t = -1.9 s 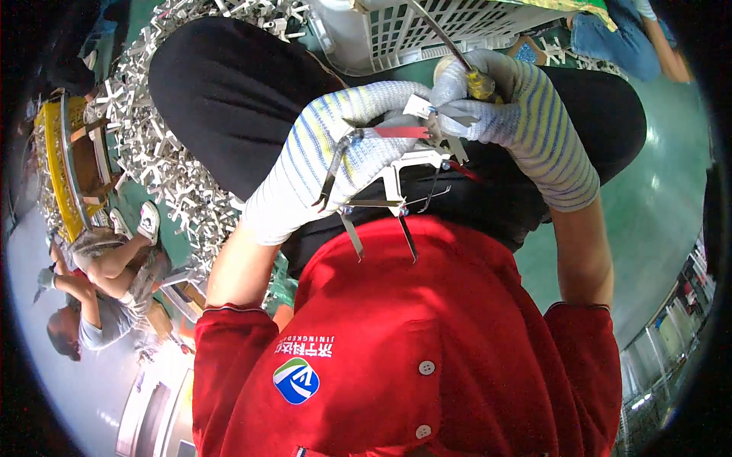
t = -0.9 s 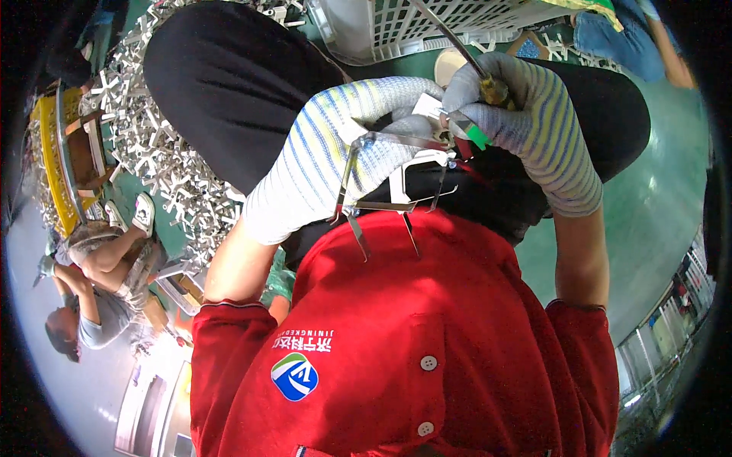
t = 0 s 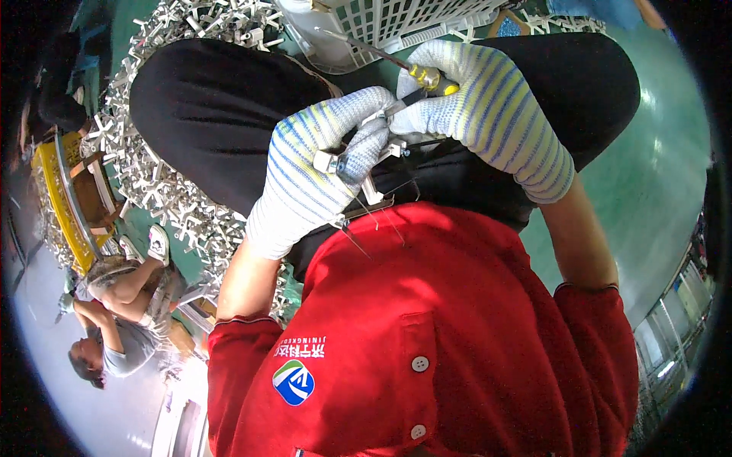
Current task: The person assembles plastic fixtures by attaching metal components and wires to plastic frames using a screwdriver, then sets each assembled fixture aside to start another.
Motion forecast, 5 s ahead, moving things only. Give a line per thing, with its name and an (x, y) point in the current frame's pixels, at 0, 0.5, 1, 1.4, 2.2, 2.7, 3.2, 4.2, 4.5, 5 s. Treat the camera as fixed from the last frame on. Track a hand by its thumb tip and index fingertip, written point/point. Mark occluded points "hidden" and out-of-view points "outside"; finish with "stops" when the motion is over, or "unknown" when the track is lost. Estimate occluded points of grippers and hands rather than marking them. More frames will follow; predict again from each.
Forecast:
yellow and black screwdriver: (404, 65) (460, 71) (449, 124) (432, 122) (426, 128) (418, 118) (417, 110) (421, 114) (423, 124) (415, 122)
white plastic frame with metal clips: (366, 171) (343, 171) (338, 173) (341, 174) (349, 180) (346, 175) (344, 168) (348, 174) (352, 180) (347, 181)
left hand: (381, 132)/(387, 102) (346, 122)/(359, 103) (339, 120)/(351, 95) (349, 127)/(359, 105) (362, 140)/(364, 112) (365, 135)/(367, 114) (360, 131)/(362, 108) (360, 138)/(363, 113) (362, 140)/(369, 116) (356, 142)/(364, 116)
right hand: (401, 120)/(411, 76) (494, 116)/(470, 52) (473, 146)/(449, 109) (475, 145)/(444, 111) (467, 142)/(440, 110) (435, 128)/(433, 120) (441, 110)/(443, 112) (431, 112)/(428, 90) (439, 130)/(437, 117) (471, 148)/(433, 122)

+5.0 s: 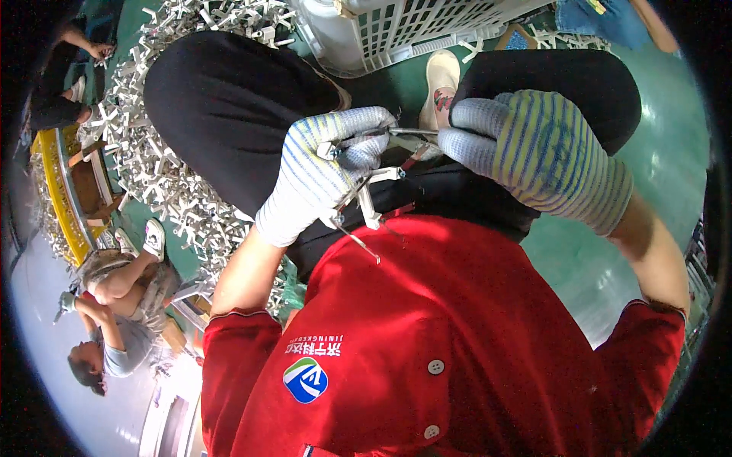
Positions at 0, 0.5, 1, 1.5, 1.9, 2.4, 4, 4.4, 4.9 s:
yellow and black screwdriver: (435, 133) (441, 135) (427, 141) (416, 139) (447, 142) (427, 142) (480, 69) (473, 76) (649, 99)
white plastic frame with metal clips: (361, 185) (362, 187) (362, 189) (366, 186) (365, 183) (368, 184) (191, 256) (205, 273) hidden
left hand: (372, 148)/(382, 122) (364, 149)/(380, 127) (360, 147)/(393, 102) (364, 148)/(396, 99) (358, 154)/(397, 100) (368, 148)/(406, 99) (187, 231)/(190, 228) (203, 262)/(206, 258) (174, 240)/(171, 236)
right hand: (484, 160)/(453, 135) (446, 119)/(461, 145) (438, 150)/(431, 129) (459, 156)/(450, 139) (452, 140)/(448, 151) (456, 140)/(445, 125) (486, 57)/(461, 57) (478, 61)/(458, 52) (664, 83)/(661, 58)

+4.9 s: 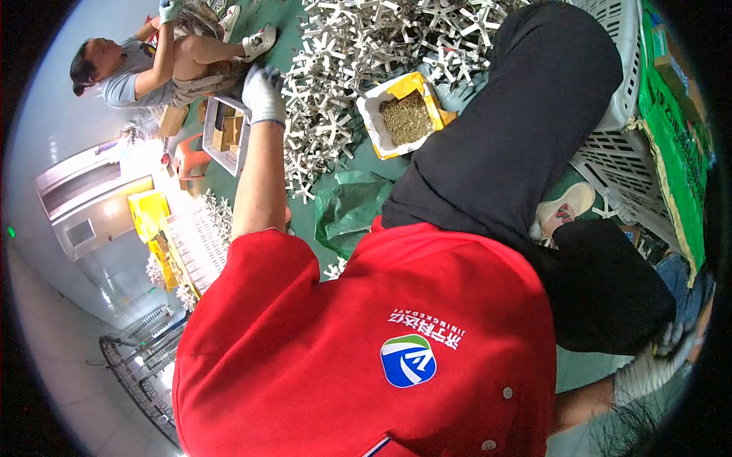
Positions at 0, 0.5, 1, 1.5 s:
yellow and black screwdriver: (666, 340) (584, 316) (529, 298) hidden
left hand: (271, 64)/(272, 59) outside (586, 16)/(604, 7) (581, 64)/(598, 61)
right hand: (681, 340)/(690, 329) (602, 275)/(599, 271) (541, 291)/(542, 290) (574, 250)/(570, 251)

